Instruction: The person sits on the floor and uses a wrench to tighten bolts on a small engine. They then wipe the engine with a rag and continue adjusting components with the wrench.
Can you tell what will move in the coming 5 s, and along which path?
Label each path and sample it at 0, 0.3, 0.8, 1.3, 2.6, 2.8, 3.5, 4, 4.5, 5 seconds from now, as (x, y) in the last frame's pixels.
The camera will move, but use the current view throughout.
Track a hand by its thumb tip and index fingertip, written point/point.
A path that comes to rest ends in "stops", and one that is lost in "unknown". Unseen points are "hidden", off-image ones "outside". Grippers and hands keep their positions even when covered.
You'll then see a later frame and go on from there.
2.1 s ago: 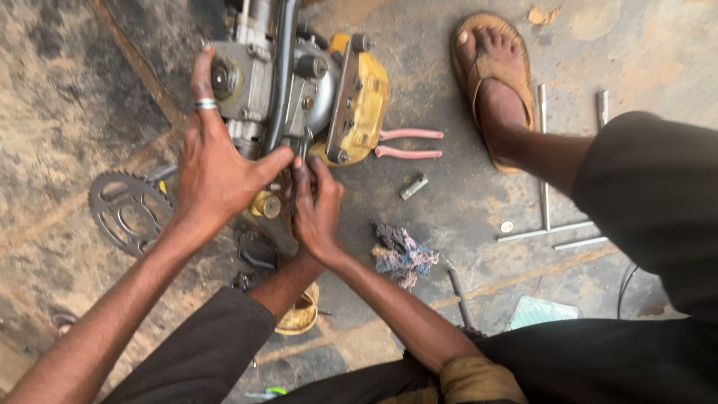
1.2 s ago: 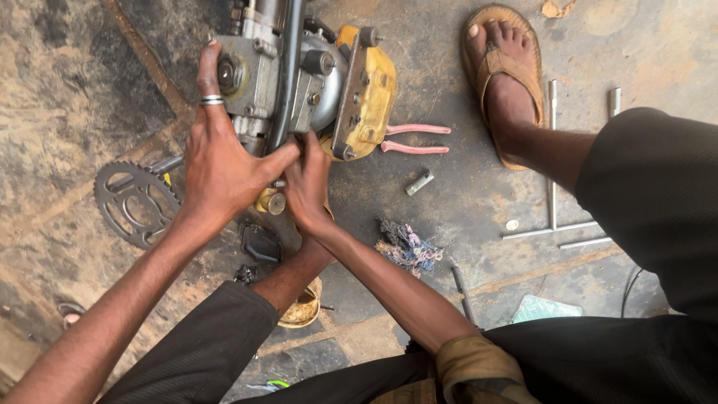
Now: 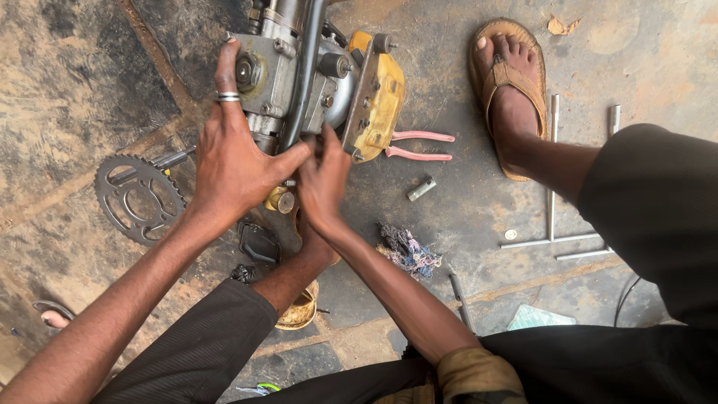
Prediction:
right hand: (309, 144)/(321, 125) (306, 149)/(300, 146) (320, 126)/(320, 126) (326, 121)/(325, 131) (316, 132)/(317, 134) (321, 122)/(319, 128) (299, 151)/(317, 117) (326, 130)/(324, 123) (323, 131)/(324, 133) (300, 145)/(301, 132)

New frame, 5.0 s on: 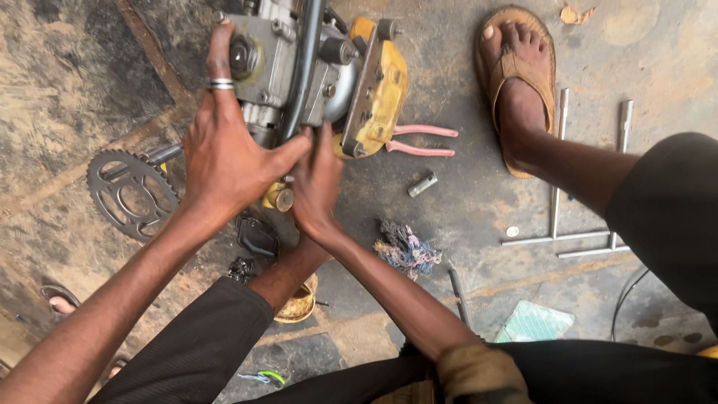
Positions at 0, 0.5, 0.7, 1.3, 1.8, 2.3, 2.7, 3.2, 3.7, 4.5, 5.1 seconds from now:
small steel open-ended wrench: (323, 120) (320, 126) (323, 120) (319, 125) (317, 130) (331, 105) hidden hidden hidden hidden hidden
small grey engine with yellow tank: (314, 62) (306, 64) (309, 62) (312, 64) (310, 65) (308, 66) (301, 34) (320, 65) (298, 75) (312, 72) (302, 76)
left hand: (298, 135)/(209, 28) (295, 139)/(209, 38) (293, 142)/(207, 42) (294, 142)/(210, 44) (293, 141)/(209, 44) (294, 144)/(206, 39) (313, 126)/(211, 20) (333, 143)/(248, 47) (314, 152)/(228, 61) (305, 138)/(215, 36) (302, 156)/(213, 54)
right hand: (304, 138)/(304, 124) (318, 133)/(322, 115) (328, 127)/(327, 109) (330, 127)/(299, 134) (317, 133)/(318, 122) (339, 122)/(339, 120) (327, 114)/(335, 85) (343, 129)/(357, 107) (325, 134)/(329, 125) (320, 131)/(337, 111) (319, 147)/(339, 120)

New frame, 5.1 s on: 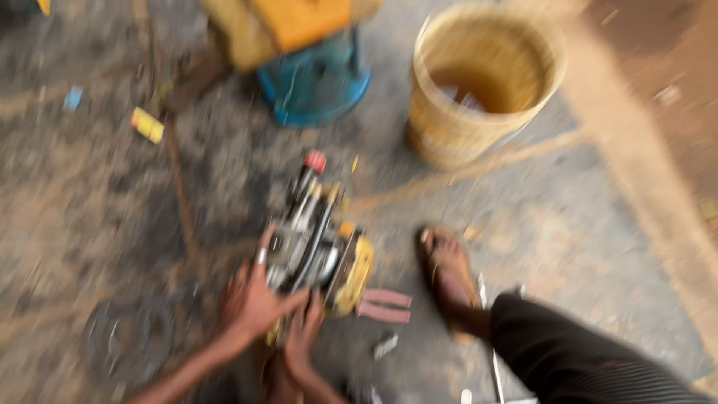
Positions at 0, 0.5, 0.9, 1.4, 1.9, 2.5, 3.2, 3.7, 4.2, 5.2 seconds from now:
small steel open-ended wrench: hidden (304, 285) (302, 277) (303, 271) (306, 266) (300, 271) (294, 282) (297, 277) (303, 270) (298, 268)
small grey engine with yellow tank: (316, 245) (304, 241) (302, 237) (302, 233) (305, 234) (308, 234) (301, 233) stops
left hand: (303, 296)/(267, 225) (284, 297)/(250, 228) (278, 291)/(247, 226) (283, 282)/(251, 221) (283, 277)/(253, 219) (288, 274)/(257, 216) (281, 278)/(253, 219) (277, 279)/(246, 222) (276, 279)/(244, 224) (279, 271)/(249, 218)
right hand: (300, 301)/(318, 284) (305, 293)/(307, 282) (308, 284)/(312, 268) (310, 278)/(308, 269) (308, 277)/(303, 270) (296, 284)/(304, 268) (291, 289)/(287, 289) (298, 283)/(300, 268) (308, 275)/(305, 264) (300, 272)/(298, 271)

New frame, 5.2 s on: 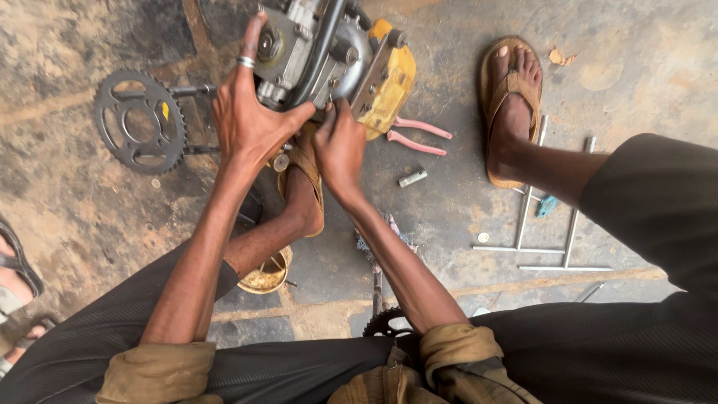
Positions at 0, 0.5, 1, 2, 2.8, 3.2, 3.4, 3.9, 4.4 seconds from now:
small steel open-ended wrench: (330, 102) (328, 106) (327, 110) (329, 104) (338, 106) (344, 93) (337, 102) (337, 106) (339, 97)
small grey engine with yellow tank: (331, 50) (333, 47) (334, 56) (335, 56) (337, 64) (334, 62) (332, 61) (332, 58) (330, 54)
left hand: (303, 102)/(253, 10) (312, 99)/(256, 18) (309, 101)/(253, 26) (312, 102)/(253, 25) (316, 103)/(271, 51) (315, 103)/(263, 42) (316, 103)/(261, 40) (314, 102)/(260, 42) (313, 104)/(252, 37)
right hand: (332, 108)/(330, 107) (291, 97)/(311, 96) (326, 125)/(340, 101) (327, 116)/(331, 103) (340, 114)/(348, 92) (347, 104)/(346, 97) (338, 105)/(343, 90) (336, 118)/(336, 107) (341, 107)/(342, 91)

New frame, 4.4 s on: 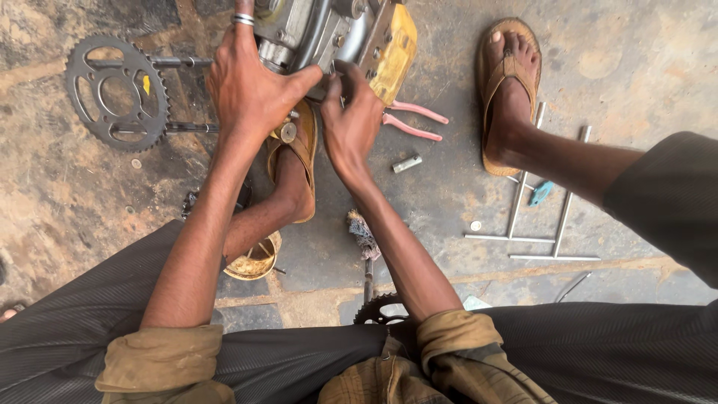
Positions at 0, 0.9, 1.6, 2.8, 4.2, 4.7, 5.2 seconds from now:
small steel open-ended wrench: (334, 68) (319, 80) (361, 11) (363, 24) outside outside outside
small grey engine with yellow tank: (326, 20) (321, 13) (318, 18) (320, 20) outside stops
left hand: (307, 75)/outside (295, 76)/outside (294, 81)/outside (313, 83)/(250, 0) (323, 66)/outside (321, 60)/outside (330, 62)/outside
right hand: (337, 80)/(338, 62) (318, 88)/(324, 73) (364, 5)/outside (368, 43)/(377, 25) outside outside outside

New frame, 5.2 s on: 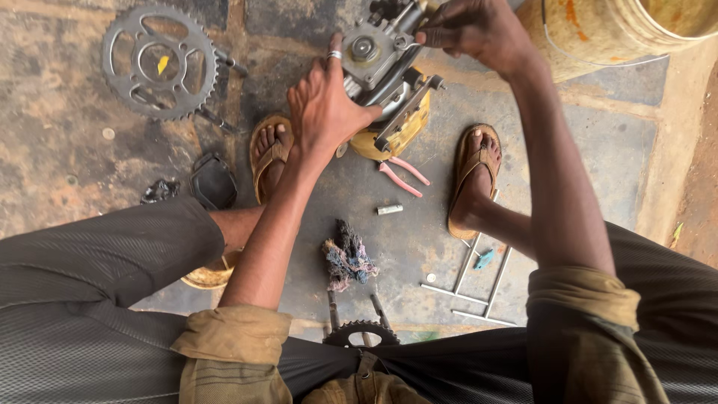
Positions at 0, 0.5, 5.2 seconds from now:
small steel open-ended wrench: (420, 42) (424, 37) (438, 91)
small grey engine with yellow tank: (392, 63) (391, 62) (382, 86)
left hand: (375, 109)/(328, 30) (383, 110)/(331, 31) (398, 82)/(365, 61)
right hand: (420, 36)/(423, 32) (429, 29)/(427, 21) (448, 94)/(453, 86)

